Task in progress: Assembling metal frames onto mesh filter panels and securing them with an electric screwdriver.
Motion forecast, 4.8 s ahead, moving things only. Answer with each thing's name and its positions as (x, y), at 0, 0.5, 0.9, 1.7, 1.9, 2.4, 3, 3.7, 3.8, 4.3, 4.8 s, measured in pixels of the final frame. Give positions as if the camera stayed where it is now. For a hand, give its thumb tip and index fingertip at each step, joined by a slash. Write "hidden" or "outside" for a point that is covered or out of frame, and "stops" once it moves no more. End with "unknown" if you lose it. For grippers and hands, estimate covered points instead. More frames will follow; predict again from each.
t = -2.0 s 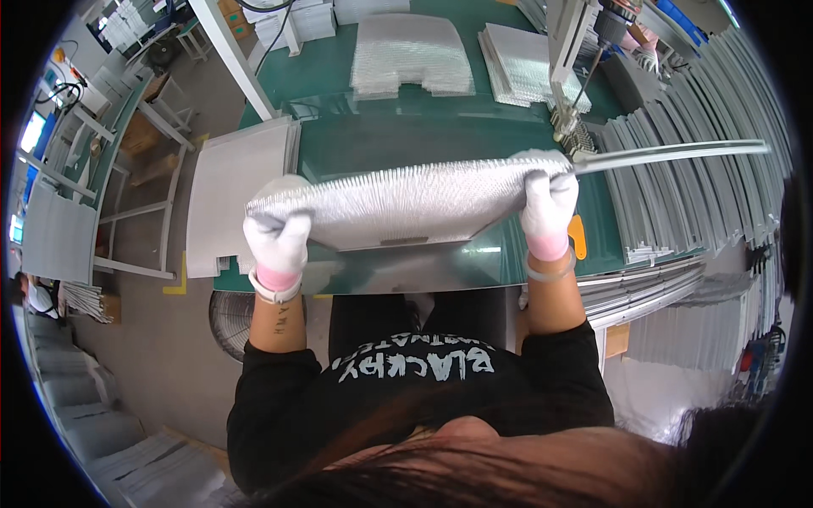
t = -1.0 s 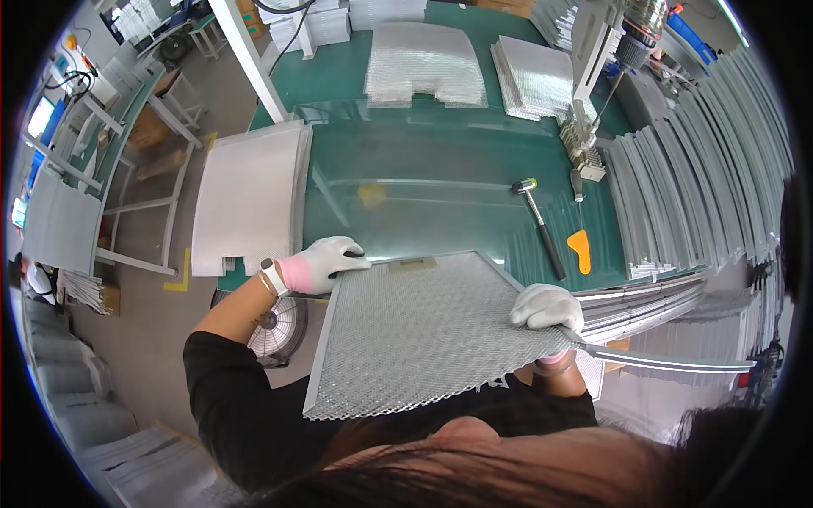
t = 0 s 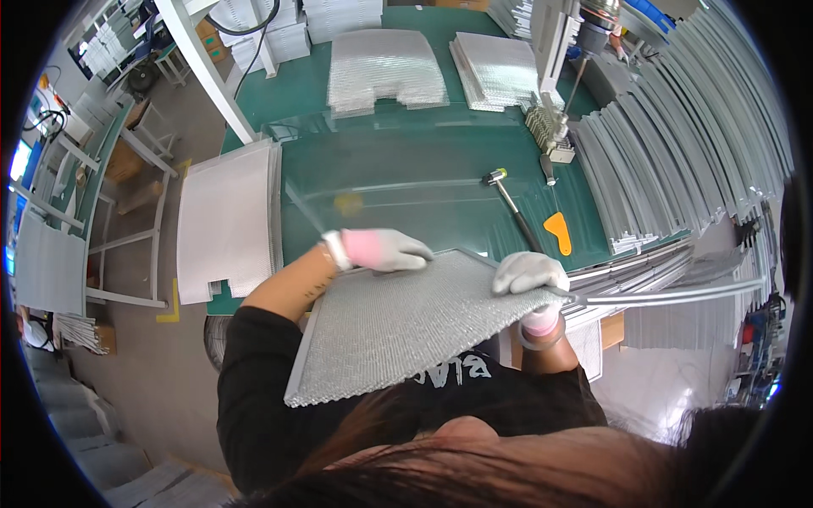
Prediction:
metal-framed mesh filter panel: (400, 317) (403, 228) (391, 218) (391, 218) (391, 224) (377, 242) (365, 231) (363, 224) (364, 224) (380, 202) (360, 197)
small black-handled mallet: (514, 211) (514, 211) (514, 211) (514, 211) (514, 211) (514, 211) (514, 211) (514, 211) (514, 211) (518, 211) (538, 217)
left hand: (417, 258)/(426, 255) (302, 246)/(291, 233) (291, 219)/(280, 201) (288, 208)/(279, 189) (290, 211)/(280, 194) (297, 219)/(291, 212) (289, 191)/(220, 176) (275, 178)/(253, 159) (277, 180)/(256, 163) (357, 161)/(376, 129) (500, 217)/(518, 157)
right hand: (533, 301)/(515, 289) (509, 185)/(505, 174) (500, 176)/(511, 151) (528, 155)/(519, 105) (525, 171)/(488, 141) (467, 198)/(410, 190) (414, 189)/(353, 163) (405, 175)/(346, 156) (405, 178)/(345, 158) (512, 231)/(519, 209) (548, 247)/(549, 221)

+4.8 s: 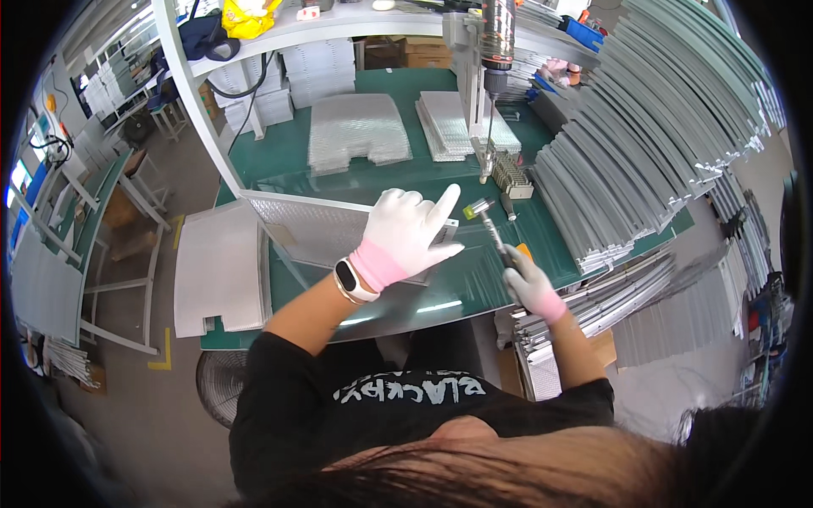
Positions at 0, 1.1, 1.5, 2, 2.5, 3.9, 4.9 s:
metal-framed mesh filter panel: (333, 234) (344, 223) (349, 215) (350, 211) (351, 205) (380, 325) (423, 337)
small black-handled mallet: (499, 246) (486, 266) stops
orange electric screwdriver with screw feeder: (498, 28) (498, 28) (515, 59) (512, 69) (484, 65) (491, 97) (489, 137)
left hand: (454, 244)/(460, 189) (458, 228)/(443, 226) (463, 212)/(454, 207) (466, 216)/(463, 207) (466, 228)/(467, 204) (360, 306)/(346, 280) (401, 319)/(390, 309)
right hand: (512, 273)/(511, 249) (515, 122)/(547, 85) (506, 20)/(501, 12) (500, 46)/(491, 34) (467, 83)/(440, 59) (496, 74)/(467, 39) (475, 129)/(475, 114)

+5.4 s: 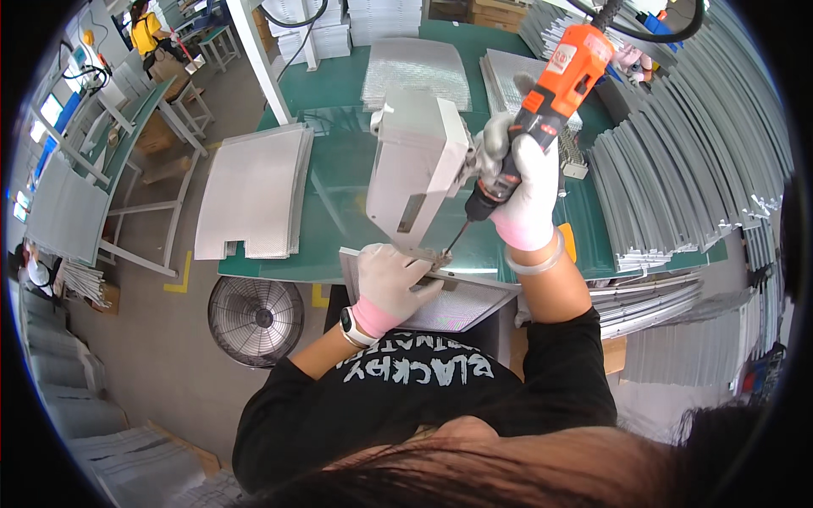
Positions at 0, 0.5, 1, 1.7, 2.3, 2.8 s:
metal-framed mesh filter panel: (447, 300) (448, 309) (449, 309) (451, 304) (582, 408) (563, 376)
orange electric screwdriver with screw feeder: (528, 133) (510, 166) (505, 156) (624, 27) stops
left hand: (435, 280)/(434, 262) (442, 295)/(448, 276) (441, 289)/(447, 265) (462, 282)/(460, 259) (266, 238)/(238, 223) (271, 233)/(246, 219)
right hand: (527, 139)/(515, 89) (496, 199)/(472, 143) (503, 179)/(468, 127) (493, 288)/(495, 224) (578, 455)/(572, 454) (569, 409)/(563, 413)

